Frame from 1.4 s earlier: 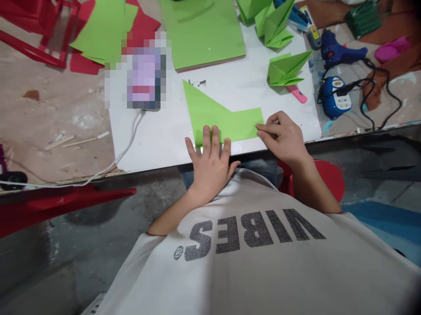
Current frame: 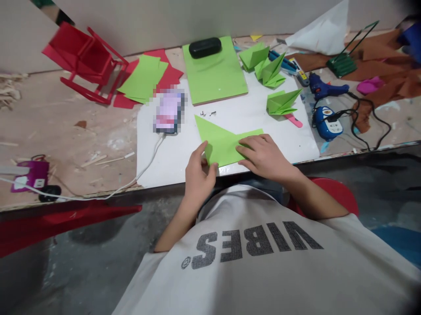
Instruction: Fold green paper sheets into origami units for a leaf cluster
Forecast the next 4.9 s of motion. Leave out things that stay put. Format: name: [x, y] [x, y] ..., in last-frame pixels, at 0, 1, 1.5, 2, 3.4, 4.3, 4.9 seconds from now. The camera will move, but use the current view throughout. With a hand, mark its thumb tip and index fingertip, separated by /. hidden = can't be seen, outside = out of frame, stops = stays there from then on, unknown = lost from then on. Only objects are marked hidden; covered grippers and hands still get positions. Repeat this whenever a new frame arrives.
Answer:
pink flat craft tool: [294, 121] [294, 121] [294, 121] [294, 121] [248, 157] [244, 125] [242, 107]
left hand: [216, 161]/[206, 142] [184, 125]/[194, 119] unknown
right hand: [239, 160]/[235, 149] [243, 110]/[231, 110] unknown

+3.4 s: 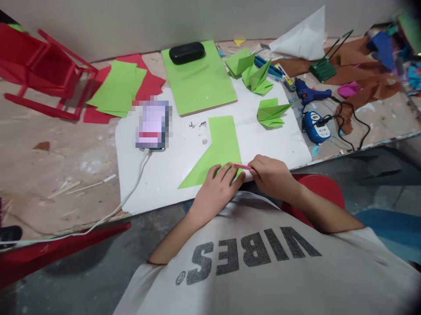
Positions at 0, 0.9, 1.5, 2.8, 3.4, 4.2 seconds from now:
pink flat craft tool: [243, 167] [236, 134] [232, 116] [236, 130] [235, 127] [238, 139]
left hand: [233, 181]/[243, 174] [234, 179]/[242, 174] [238, 186]/[243, 175] [165, 121]/[154, 115] [169, 114]/[160, 116] [224, 154]/[225, 142]
right hand: [251, 168]/[251, 172] [243, 137]/[244, 138] [239, 120]/[239, 121] [244, 127]/[239, 130] [243, 127]/[240, 128] [245, 136]/[242, 139]

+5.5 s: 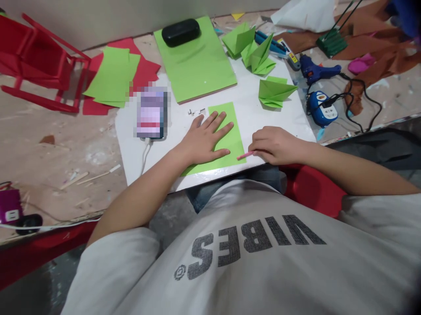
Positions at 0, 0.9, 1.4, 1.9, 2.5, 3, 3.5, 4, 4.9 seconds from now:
green paper sheet: [224, 144] [227, 143] [227, 142] [227, 142] [224, 142] [224, 142] [221, 142] [222, 142] [235, 130]
pink flat craft tool: [246, 156] [239, 109] [237, 94] [240, 109] [241, 148] [247, 161] [289, 121] [284, 122] [284, 122]
left hand: [230, 151]/[232, 123] [231, 153]/[227, 118] [231, 151]/[227, 117] [231, 151]/[226, 117] [227, 152]/[227, 117] [230, 153]/[227, 117] [206, 125]/[205, 116] [212, 129]/[215, 107] [198, 147]/[203, 140]
right hand: [253, 151]/[250, 154] [240, 115]/[244, 118] [239, 99]/[240, 99] [243, 106]/[240, 108] [243, 141]/[244, 143] [253, 153]/[253, 156] [293, 128]/[292, 120] [244, 156]/[240, 154] [261, 125]/[252, 130]

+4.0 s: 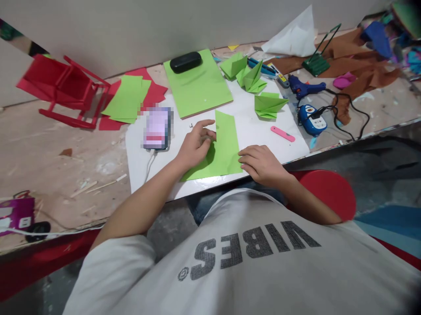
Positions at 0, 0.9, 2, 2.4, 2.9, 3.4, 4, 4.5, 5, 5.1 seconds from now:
green paper sheet: [220, 152] [231, 141] [227, 167] [223, 166] [223, 172] [222, 172] [222, 169] [217, 158] stops
left hand: [211, 141]/[214, 121] [198, 157]/[202, 150] [221, 182]/[225, 154] [225, 169]/[220, 149] [225, 167]/[224, 141] stops
right hand: [241, 165]/[238, 163] [252, 136]/[244, 140] [237, 133]/[233, 124] [230, 123]/[228, 120] [235, 124]/[231, 120] [239, 128]/[232, 123] [235, 129]/[231, 119] [230, 122]/[224, 107] [236, 119]/[231, 116] [235, 120]/[231, 121]

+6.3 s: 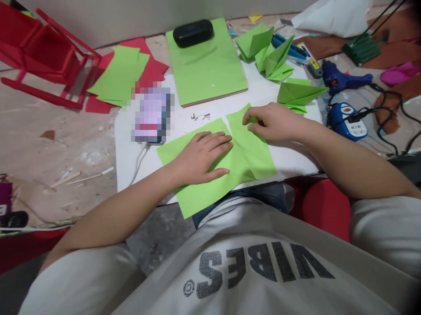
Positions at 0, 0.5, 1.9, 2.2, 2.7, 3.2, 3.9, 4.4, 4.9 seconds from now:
green paper strip: [251, 144] [245, 135] [245, 138] [246, 142] [244, 131] [245, 133] [248, 132] [251, 130] [252, 128]
left hand: [229, 171]/[233, 146] [231, 176]/[232, 153] [231, 173]/[233, 151] [231, 173]/[234, 152] [232, 169]/[234, 152] [234, 176]/[236, 152] [234, 174]/[239, 159] [233, 176]/[242, 161] [237, 185]/[244, 160]
right hand: [249, 128]/[242, 124] [242, 128]/[236, 120] [233, 131]/[234, 98] [236, 132]/[231, 103] [243, 125]/[238, 113] [242, 125]/[241, 121] [249, 138]/[246, 131] [252, 145]/[252, 136] [260, 148]/[260, 140]

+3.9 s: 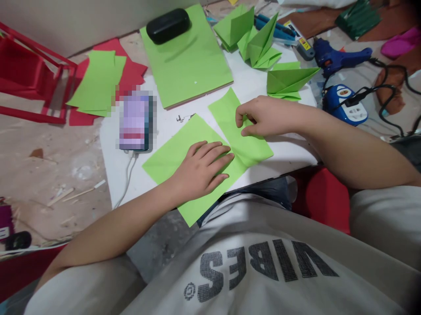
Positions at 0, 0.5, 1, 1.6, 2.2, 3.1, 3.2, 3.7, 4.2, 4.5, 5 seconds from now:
green paper strip: [239, 128] [243, 126] [243, 124] [246, 119] [233, 96] [110, 86] [97, 85] [61, 72] [98, 87] [99, 83] [97, 83]
left hand: [227, 175]/[233, 157] [227, 177]/[235, 159] [232, 186]/[238, 159] [230, 182]/[245, 165] [231, 184]/[239, 163] unknown
right hand: [240, 135]/[237, 127] [244, 141]/[244, 132] [253, 143]/[252, 135] [253, 149]/[254, 135] [247, 136]/[245, 126] [221, 153]/[210, 144] [221, 162]/[209, 145] [226, 173]/[207, 142] [223, 174]/[204, 145] [222, 167]/[202, 145] [230, 150]/[215, 112]

